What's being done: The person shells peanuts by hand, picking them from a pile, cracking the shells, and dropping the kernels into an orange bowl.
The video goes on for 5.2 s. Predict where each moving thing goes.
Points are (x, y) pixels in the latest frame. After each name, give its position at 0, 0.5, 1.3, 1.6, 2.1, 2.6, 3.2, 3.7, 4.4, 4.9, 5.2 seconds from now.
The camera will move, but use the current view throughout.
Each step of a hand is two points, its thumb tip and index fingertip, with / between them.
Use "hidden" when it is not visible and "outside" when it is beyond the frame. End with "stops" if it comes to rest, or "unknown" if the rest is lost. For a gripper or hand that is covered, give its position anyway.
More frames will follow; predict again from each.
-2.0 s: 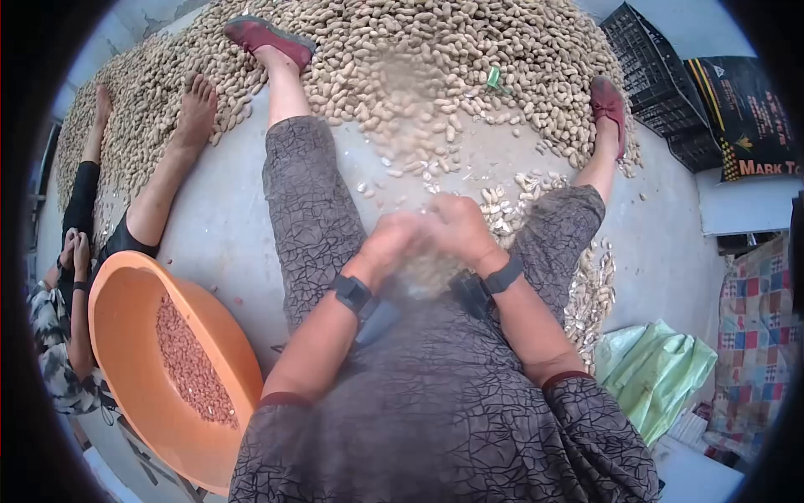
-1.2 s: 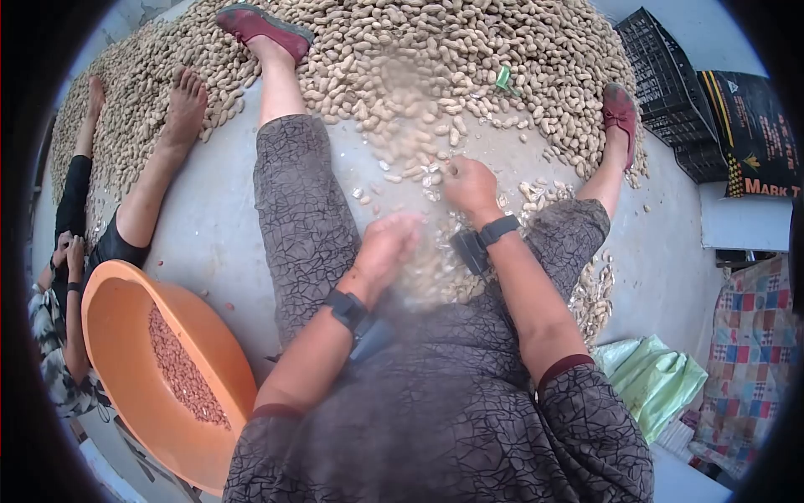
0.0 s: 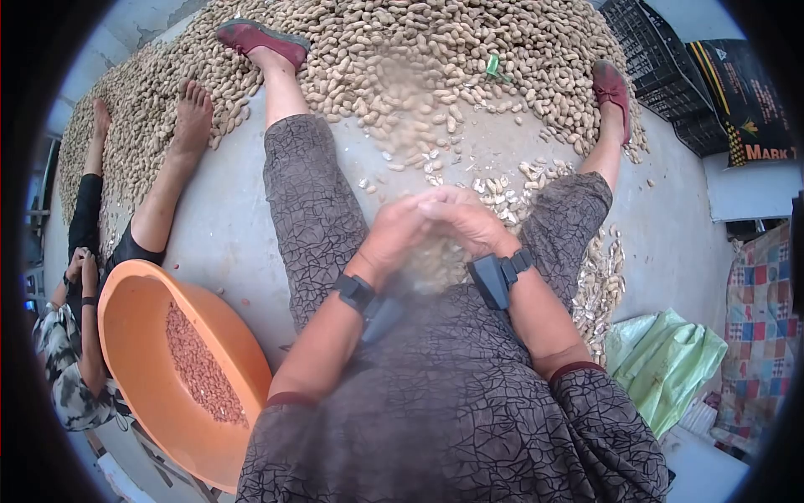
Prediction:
left hand: (433, 205)/(446, 192) (425, 215)/(441, 206) (422, 215)/(438, 201) (422, 200)/(432, 195) (419, 199)/(427, 192) (405, 191)/(418, 184) (415, 199)/(418, 198) (420, 194)/(424, 204) (409, 195)/(419, 206) (416, 200)/(424, 208) (414, 197)/(419, 201)
right hand: (426, 203)/(412, 207) (424, 203)/(413, 201) (424, 203)/(413, 209) (423, 196)/(413, 205) (423, 200)/(423, 211) (419, 197)/(412, 203) (422, 199)/(424, 199) (426, 198)/(424, 200) (419, 209)/(425, 209) stops

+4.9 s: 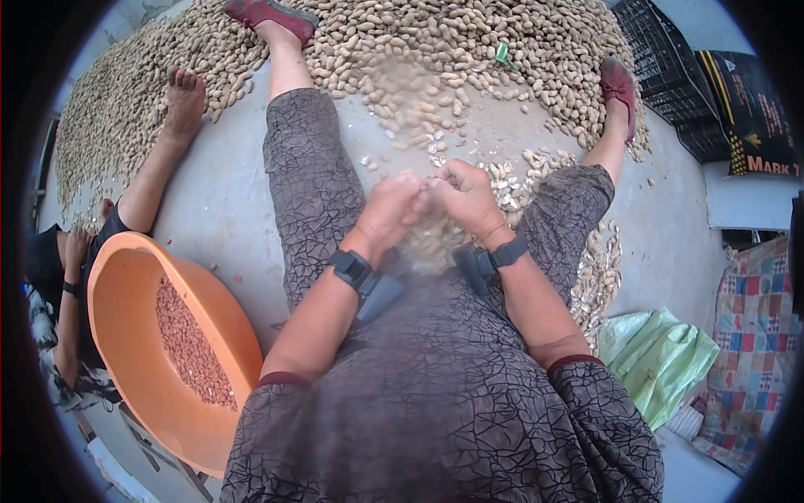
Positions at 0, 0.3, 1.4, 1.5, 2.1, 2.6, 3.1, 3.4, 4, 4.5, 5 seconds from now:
peanut in shell: hidden hidden hidden hidden hidden hidden hidden (440, 137) (426, 163) (424, 167) hidden
left hand: (420, 178)/(427, 186) (418, 175)/(423, 180) (422, 185)/(424, 184) (421, 183)/(424, 182) (420, 179)/(427, 185) (420, 187)/(427, 187) (424, 188)/(432, 191) (426, 181)/(432, 187) (421, 165)/(430, 169) (425, 173)/(436, 164) (431, 196)/(448, 184)
right hand: (433, 184)/(437, 187) (434, 180)/(433, 185) (435, 185)/(434, 198) (434, 183)/(434, 197) (430, 184)/(431, 193) (430, 188)/(434, 194) (448, 158)/(456, 161) (440, 150)/(445, 144) (428, 170)/(429, 170) (424, 166)/(419, 162) (427, 177)/(416, 177)

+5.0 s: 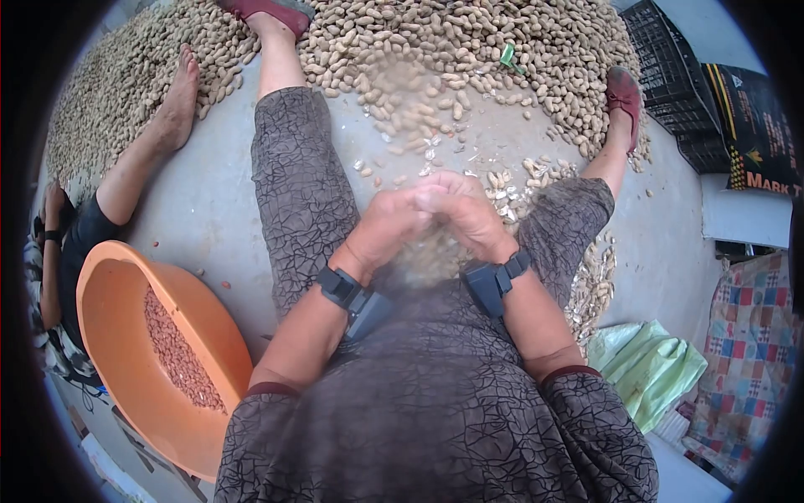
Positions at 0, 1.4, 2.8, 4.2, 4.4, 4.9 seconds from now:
left hand: (429, 214)/(447, 201) (434, 212)/(444, 208) (407, 188)/(419, 188) (400, 176)/(413, 182) (413, 184)/(429, 191) (426, 200)/(437, 202)
right hand: (426, 193)/(414, 192) (421, 196)/(413, 197) (414, 193)/(415, 204) (419, 197)/(423, 199) (426, 197)/(430, 196) (432, 194)/(427, 192)

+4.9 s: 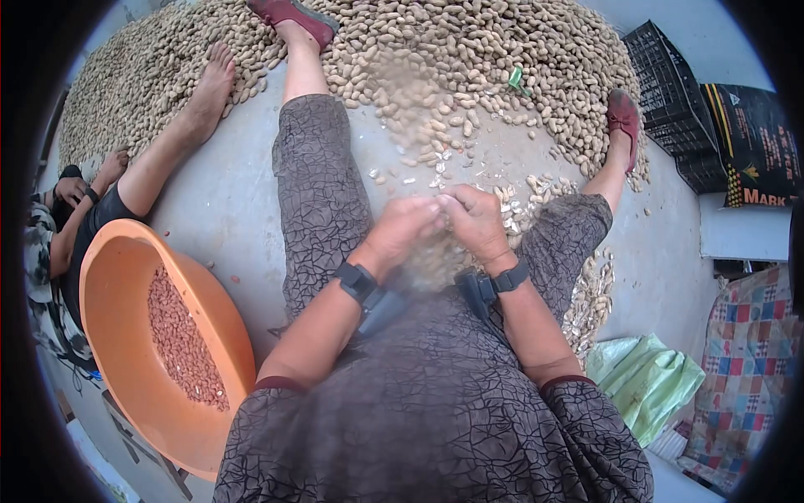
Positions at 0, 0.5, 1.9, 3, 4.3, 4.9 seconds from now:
peanut in shell: hidden hidden (427, 149) (442, 195) (449, 194) (436, 198)
left hand: (438, 205)/(448, 207) (432, 209)/(445, 207) (410, 192)/(419, 192) (437, 212)/(435, 217) (440, 196)/(441, 200) (430, 194)/(434, 198)
right hand: (444, 199)/(440, 198) (442, 207)/(437, 204) (427, 163)/(428, 161) (442, 195)/(445, 201) (456, 195)/(452, 199) (442, 196)/(440, 203)

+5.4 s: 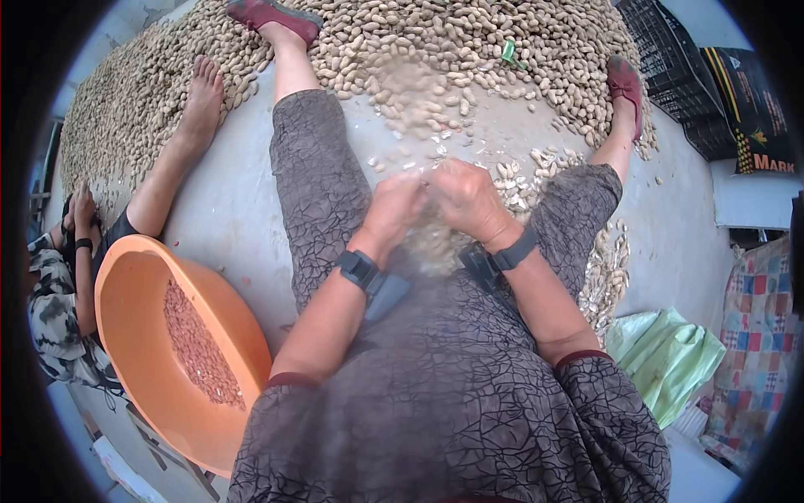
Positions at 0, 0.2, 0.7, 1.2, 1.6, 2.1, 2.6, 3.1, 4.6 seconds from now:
peanut in shell: hidden hidden hidden hidden hidden hidden hidden (444, 136) (440, 182)
left hand: (419, 174)/(422, 182) (415, 172)/(417, 180) (419, 173)/(428, 185) (427, 180)/(437, 184) (430, 179)/(441, 181) (430, 187)/(438, 190) (421, 185)/(432, 185) (414, 180)/(422, 180) (436, 193)/(441, 199)
right hand: (436, 192)/(434, 187) (429, 199)/(425, 192) (435, 184)/(427, 173) (442, 180)/(431, 170) (441, 177)/(433, 181) (432, 191)/(441, 196) (458, 168)/(465, 174) (435, 159)/(441, 153) (447, 189)/(443, 191)

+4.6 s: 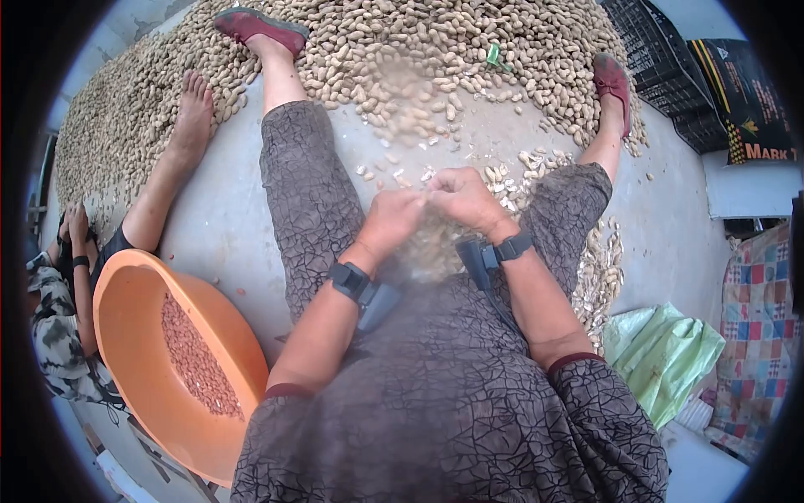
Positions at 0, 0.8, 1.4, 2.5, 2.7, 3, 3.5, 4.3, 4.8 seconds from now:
left hand: (424, 200)/(429, 205) (418, 205)/(415, 207) (412, 186)/(419, 198) (423, 201)/(426, 204) (427, 203)/(430, 206) (417, 195)/(423, 199) (409, 185)/(416, 188) (412, 174)/(421, 170) (416, 186)/(421, 185)
right hand: (434, 195)/(431, 198) (431, 189)/(431, 193) (439, 190)/(438, 195) (432, 189)/(434, 197) (424, 193)/(431, 200) (418, 191)/(429, 196) (454, 167)/(466, 171) (434, 162)/(429, 162) (422, 180)/(419, 181)

